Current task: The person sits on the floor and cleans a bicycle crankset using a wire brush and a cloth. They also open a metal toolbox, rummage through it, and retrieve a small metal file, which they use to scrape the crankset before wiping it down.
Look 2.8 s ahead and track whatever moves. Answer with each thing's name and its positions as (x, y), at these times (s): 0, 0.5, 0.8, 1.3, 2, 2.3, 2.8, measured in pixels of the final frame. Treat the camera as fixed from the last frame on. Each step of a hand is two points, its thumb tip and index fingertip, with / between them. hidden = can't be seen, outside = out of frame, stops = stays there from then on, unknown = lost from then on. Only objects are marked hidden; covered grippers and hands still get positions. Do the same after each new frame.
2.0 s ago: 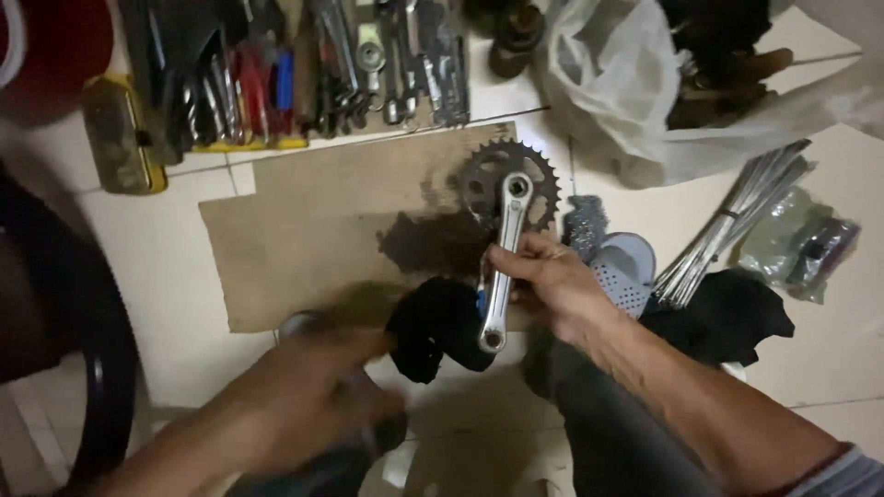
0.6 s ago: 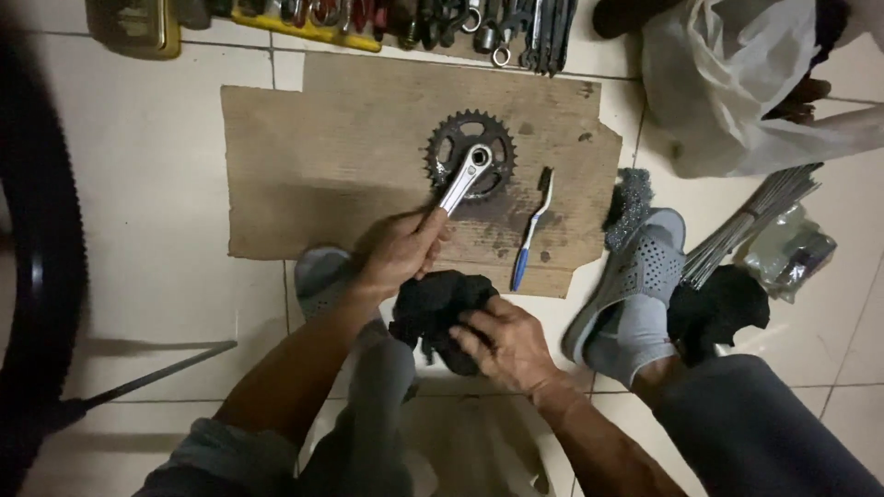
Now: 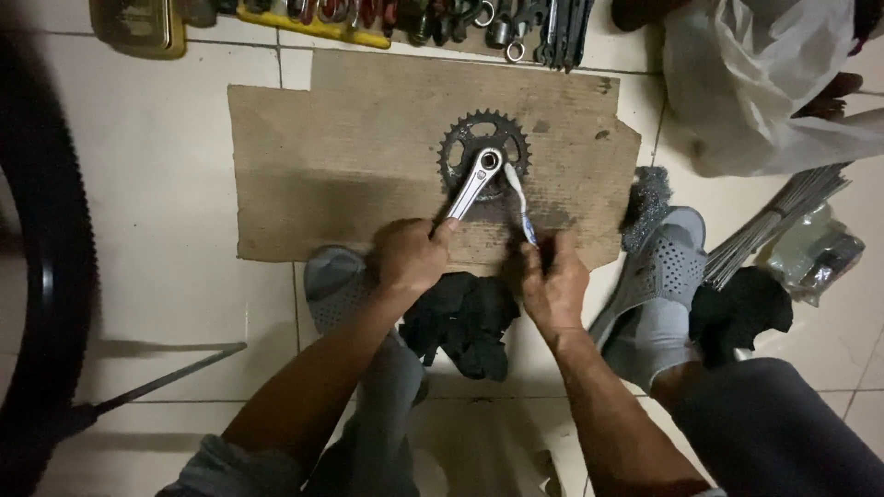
blue and white toothbrush-style brush: (525, 218) (516, 201) (522, 206) (519, 209) (553, 208) (556, 220) (556, 220)
left hand: (450, 216)/(441, 246) (454, 210)/(443, 245) (450, 213)/(440, 247) (447, 215)/(441, 244) (443, 228)/(447, 235) (451, 215)/(454, 243) (472, 224)/(452, 250)
right hand: (527, 246)/(541, 245) (531, 229)/(522, 215) (534, 242)/(524, 221) (538, 244)/(531, 228) (582, 226)/(573, 211) (635, 289)/(626, 273) (664, 228)/(675, 216)

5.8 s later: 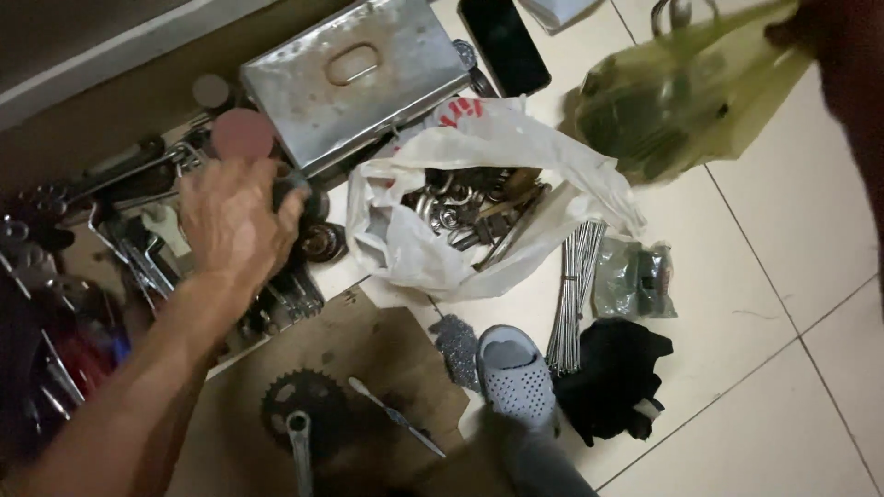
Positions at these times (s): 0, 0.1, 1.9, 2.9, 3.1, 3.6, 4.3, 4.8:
yellow-green plastic bag of parts: (677, 99) (665, 125) (628, 117) stops
hinged metal toolbox lid: (355, 69) (355, 69) outside outside outside outside outside outside
left hand: (304, 195)/(275, 182) (320, 172)/(290, 159) outside (5, 63)/(160, 4) outside outside outside outside
right hand: (778, 49)/(821, 44) (753, 70)/(785, 53) (404, 124)/(400, 100) (385, 116)/(411, 93) (397, 114)/(409, 97) (389, 121)/(377, 110) (337, 128)/(306, 117) (326, 105)/(302, 69)

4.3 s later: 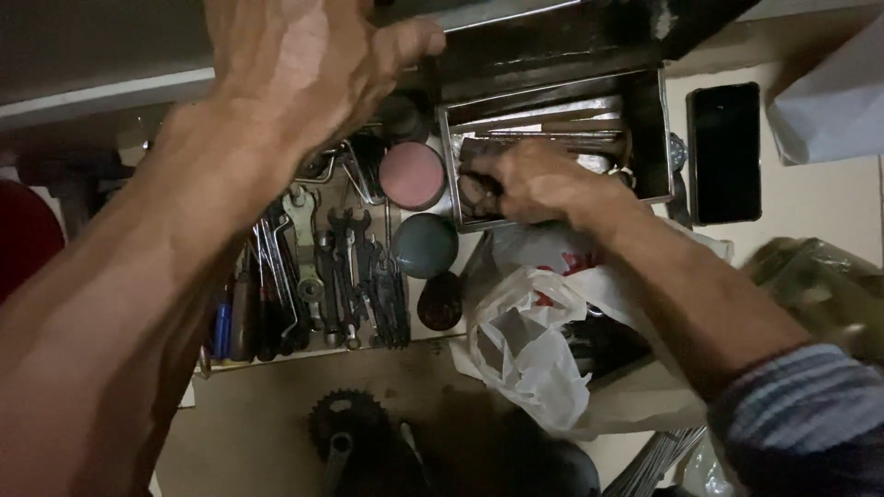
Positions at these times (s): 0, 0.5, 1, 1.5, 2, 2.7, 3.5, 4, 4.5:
hinged metal toolbox lid: (552, 39) (537, 38) (548, 44) (557, 49) (562, 56) (557, 58) (560, 53) (565, 55) (575, 52)
small rusty metal file: hidden hidden (558, 141) (542, 169) hidden hidden hidden hidden hidden
left hand: (363, 3)/(398, 26) (395, 52)/(376, 34) unknown
right hand: (506, 197)/(477, 168) (511, 180)/(502, 129) (579, 108)/(599, 104) (569, 133)/(599, 109) (562, 182)/(567, 128) (556, 164)/(559, 156) (580, 166)/(582, 152) (630, 130)/(638, 107) (596, 154)/(568, 122)

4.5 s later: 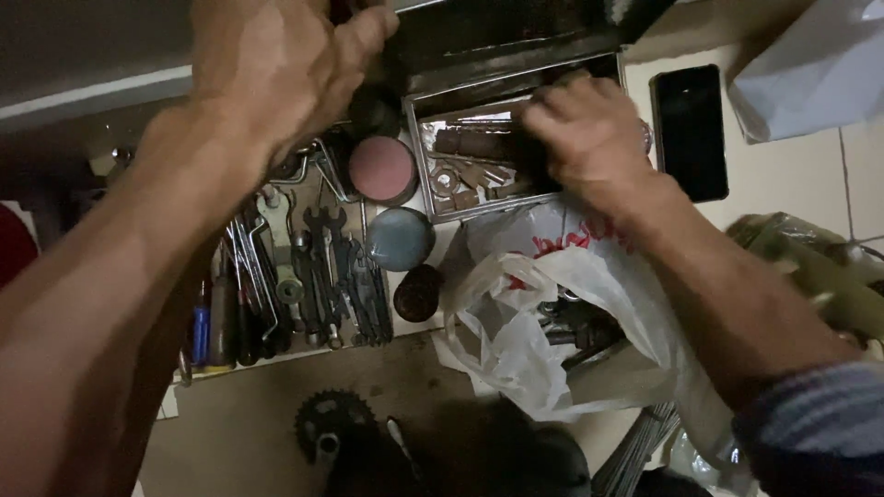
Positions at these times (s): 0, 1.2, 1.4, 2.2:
hinged metal toolbox lid: (514, 28) (524, 25) (535, 34) (535, 34)
small rusty metal file: hidden (523, 163) (523, 146) (522, 108)
left hand: outside/(375, 4) (369, 12)/(372, 28) (378, 29)/(370, 23) (481, 92)/(479, 68)
right hand: (561, 138)/(531, 108) (579, 160)/(564, 151) (567, 147)/(553, 127) (562, 120)/(530, 117)

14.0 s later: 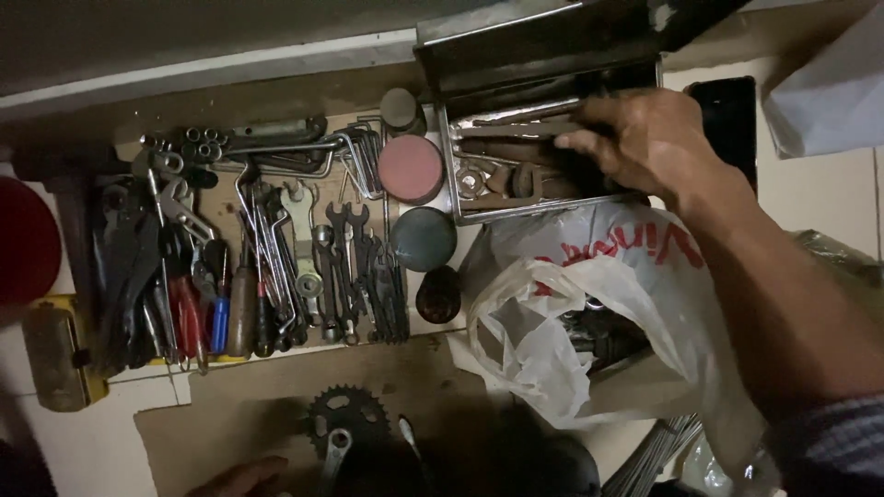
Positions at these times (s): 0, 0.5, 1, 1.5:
left hand: (283, 476)/(292, 475) outside/(287, 458) (289, 487)/(284, 456) (287, 496)/(286, 462)
right hand: (562, 137)/(581, 120) (590, 159)/(605, 144) (573, 165)/(575, 153) (574, 137)/(564, 115)

